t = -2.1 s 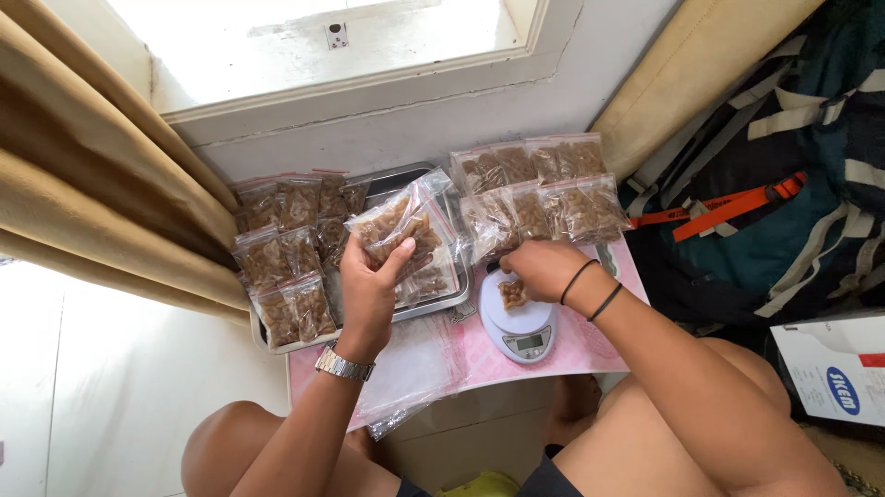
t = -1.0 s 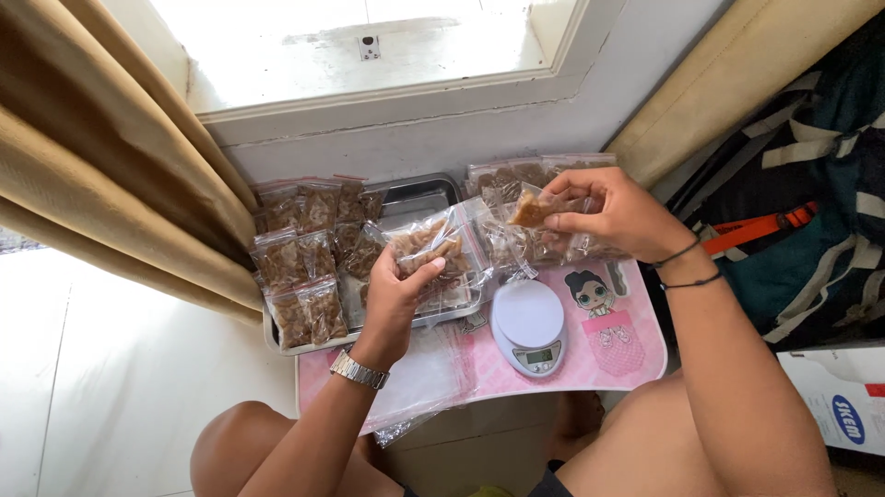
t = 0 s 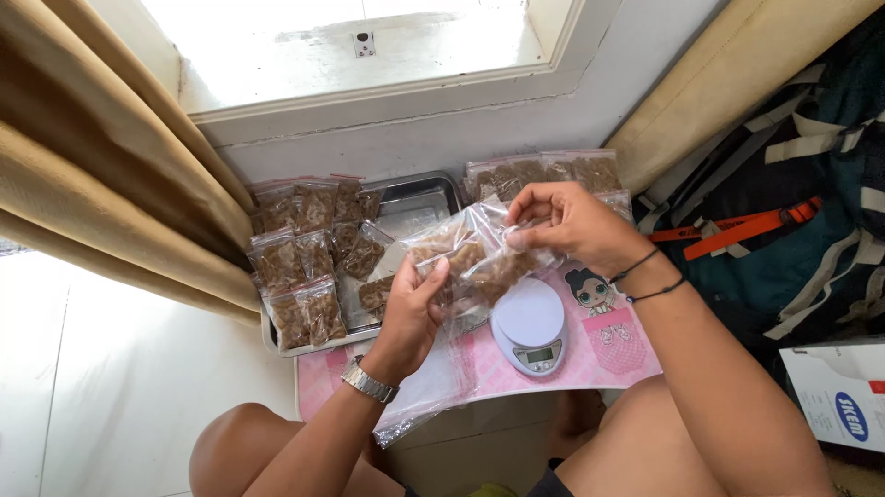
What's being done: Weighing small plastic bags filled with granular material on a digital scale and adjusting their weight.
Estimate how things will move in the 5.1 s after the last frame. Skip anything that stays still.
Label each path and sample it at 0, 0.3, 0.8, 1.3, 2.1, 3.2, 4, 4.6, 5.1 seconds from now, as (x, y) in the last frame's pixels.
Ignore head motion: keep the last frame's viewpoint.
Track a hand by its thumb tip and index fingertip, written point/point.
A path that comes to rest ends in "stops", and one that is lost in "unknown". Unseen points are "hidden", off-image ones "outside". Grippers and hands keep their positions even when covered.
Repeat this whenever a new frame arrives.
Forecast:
large zip bag filled with brown packets: (449, 251) (451, 252) (444, 257) (428, 247) (477, 262) (453, 261) (467, 272) (474, 261) (488, 259)
left hand: (445, 259)/(449, 247) (425, 254)/(425, 237) (457, 269)/(435, 240) (450, 259)/(412, 233) (454, 259)/(440, 217) (460, 267)/(459, 262) (407, 246)/(412, 224) (420, 257)/(419, 239) (471, 268)/(468, 246)
right hand: (509, 242)/(508, 220) (503, 202)/(498, 200) (491, 268)/(477, 211) (513, 233)/(516, 220) (496, 214)/(499, 222) (474, 256)/(470, 237) (502, 218)/(482, 206) (511, 235)/(501, 204) (497, 250)/(489, 213)

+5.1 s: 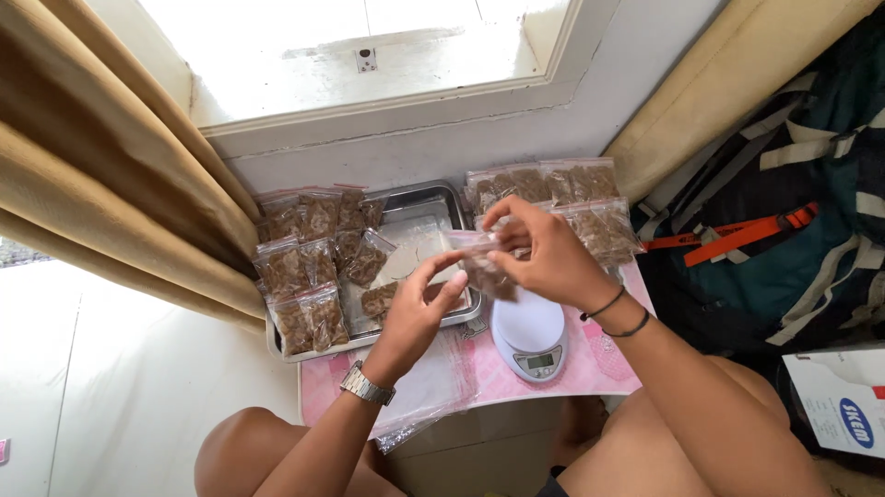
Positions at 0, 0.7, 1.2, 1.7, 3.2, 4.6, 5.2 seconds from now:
large zip bag filled with brown packets: (484, 265) (469, 273) (479, 271) (474, 270) (526, 316) (522, 322) (530, 304)
left hand: (466, 274)/(465, 253) (459, 270)/(469, 262) (474, 276)/(482, 276) (468, 274)/(476, 276) (504, 340)/(486, 325) (489, 327)/(489, 312) (516, 312)/(497, 263)
right hand: (492, 257)/(485, 221) (495, 276)/(490, 223) (498, 270)/(502, 256) (491, 261)/(489, 254) (552, 303)/(551, 301) (535, 317)/(513, 282) (536, 315)/(531, 289)

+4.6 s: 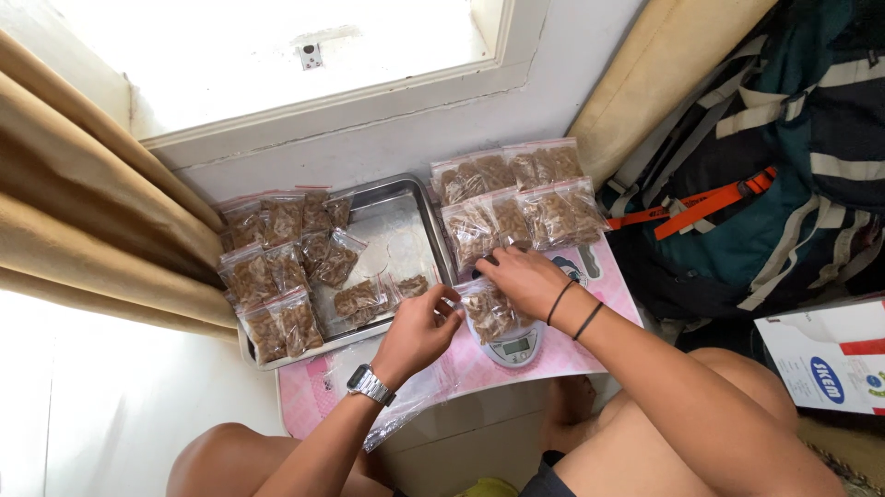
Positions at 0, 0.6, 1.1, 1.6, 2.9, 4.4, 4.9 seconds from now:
large zip bag filled with brown packets: (494, 309) (496, 291) (483, 201) (477, 166) (478, 170) (467, 174) (467, 174)
left hand: (461, 317)/(461, 302) (483, 300)/(462, 253) (449, 203)/(447, 202) (455, 171)/(449, 172) (474, 189)/(470, 166) (386, 317)/(381, 309) (389, 321)/(382, 318)
right hand: (511, 302)/(486, 269) (507, 301)/(500, 276) (501, 173)/(511, 141) (497, 167)/(502, 139) (489, 174)/(480, 159) (414, 381)/(401, 355) (409, 368)/(418, 353)

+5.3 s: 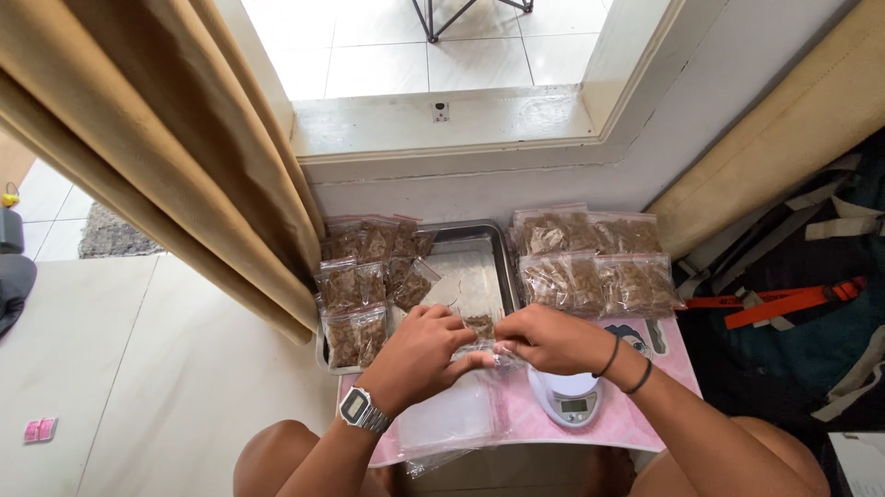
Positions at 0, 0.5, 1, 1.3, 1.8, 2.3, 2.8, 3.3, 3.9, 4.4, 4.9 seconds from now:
large clear zip bag: (477, 362) (510, 300) (498, 298) (493, 301) (490, 301) (496, 311) (464, 282) (460, 281) (464, 284) (475, 295) (497, 316)
small packet of brown granules: (478, 326) (478, 326) (478, 326) (478, 326) (478, 326) (478, 326) (478, 326) (472, 329) (512, 306) (524, 280) (516, 296)
left hand: (492, 363)/(468, 352) (500, 321)/(460, 337) (498, 316)/(468, 334) (502, 325)/(478, 336) (487, 315)/(467, 318) (494, 330)/(476, 298) (449, 301)/(441, 293) (444, 301)/(433, 295) (455, 308)/(445, 287) (484, 328)/(477, 303) (501, 337)/(498, 315)
right hand: (502, 344)/(514, 351) (567, 237)/(548, 251) (524, 289)/(514, 272) (509, 302)/(507, 280) (512, 294)/(515, 282) (492, 338)/(475, 304) (516, 278)/(507, 271) (498, 343)/(488, 348) (533, 311)/(513, 300) (540, 286)/(525, 269) (528, 296)/(517, 258)

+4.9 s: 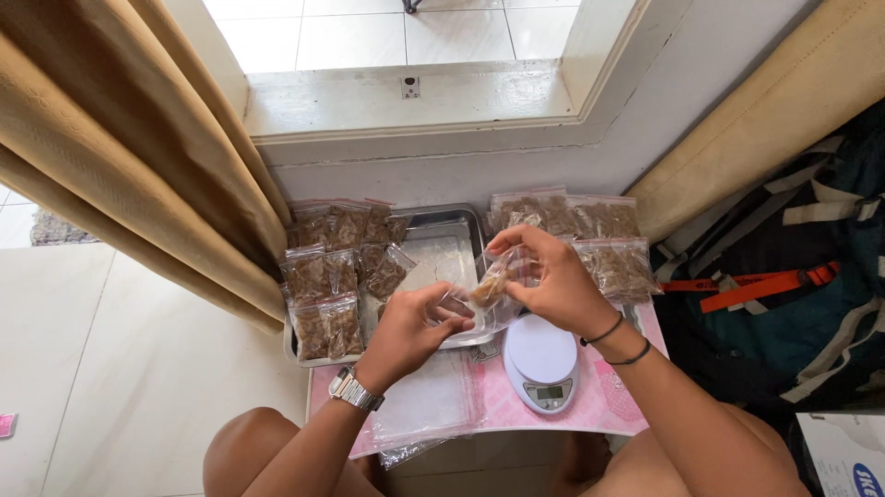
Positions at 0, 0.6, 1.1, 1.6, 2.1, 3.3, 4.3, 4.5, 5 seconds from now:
large clear zip bag: (470, 306) (474, 309) (473, 314) (473, 312) (476, 319) (480, 317) (472, 325) (469, 330) (484, 315)
small packet of brown granules: (491, 284) (489, 290) (473, 289) (483, 287) (484, 299) (488, 307) (471, 336) (468, 342) (482, 315)
left hand: (474, 328)/(471, 306) (474, 319)/(467, 299) (483, 321)/(481, 307) (477, 326)/(464, 319) (479, 334)/(475, 319) (489, 329)/(484, 332) (493, 323)/(485, 321) (495, 327)/(487, 313) (489, 338)/(488, 322)
right hand: (503, 285)/(491, 246) (500, 291)/(494, 247) (489, 284)/(484, 249) (477, 313)/(474, 256) (478, 326)/(470, 255) (489, 292)/(485, 250) (480, 321)/(464, 262) (478, 329)/(458, 268) (492, 325)/(469, 255)

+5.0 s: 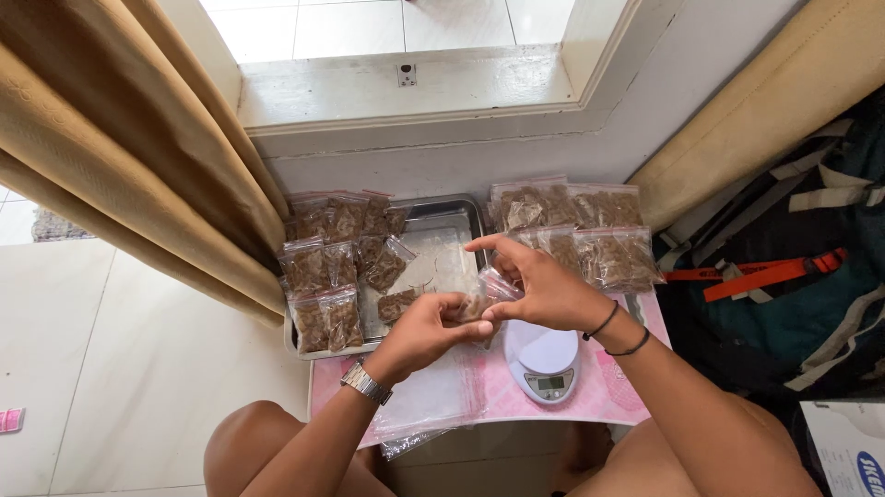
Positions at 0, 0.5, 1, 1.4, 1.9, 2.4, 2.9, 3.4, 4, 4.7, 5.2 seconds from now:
large clear zip bag: (484, 306) (480, 312) (477, 312) (473, 280) (471, 280) (446, 260) (403, 225) (399, 228) (402, 231) (405, 233) (409, 236)
small packet of brown granules: (481, 306) (479, 315) (474, 317) (458, 285) (459, 280) (438, 251) (375, 220) (380, 224) (385, 221) (391, 224) (396, 227)
small packet of brown granules: hidden hidden hidden hidden hidden hidden (415, 302) (415, 310) (455, 281) (470, 280) (475, 292)
left hand: (489, 329)/(488, 314) (489, 341)/(489, 322) (491, 334)/(486, 324) (482, 289)/(479, 281) (475, 283)/(479, 293) (439, 263)/(445, 264) (363, 230)/(367, 232) (369, 234)/(378, 236) (373, 229)/(384, 229) (379, 234)/(387, 230) (383, 236)/(392, 230)
right hand: (492, 316)/(468, 246) (486, 307)/(465, 248) (479, 301)/(460, 259) (490, 262)/(488, 221) (487, 263)/(499, 225) (505, 239)/(513, 211) (463, 294)/(453, 274) (410, 339)/(414, 315) (461, 294)/(469, 257) (461, 291)/(476, 264) (466, 306)/(463, 284)

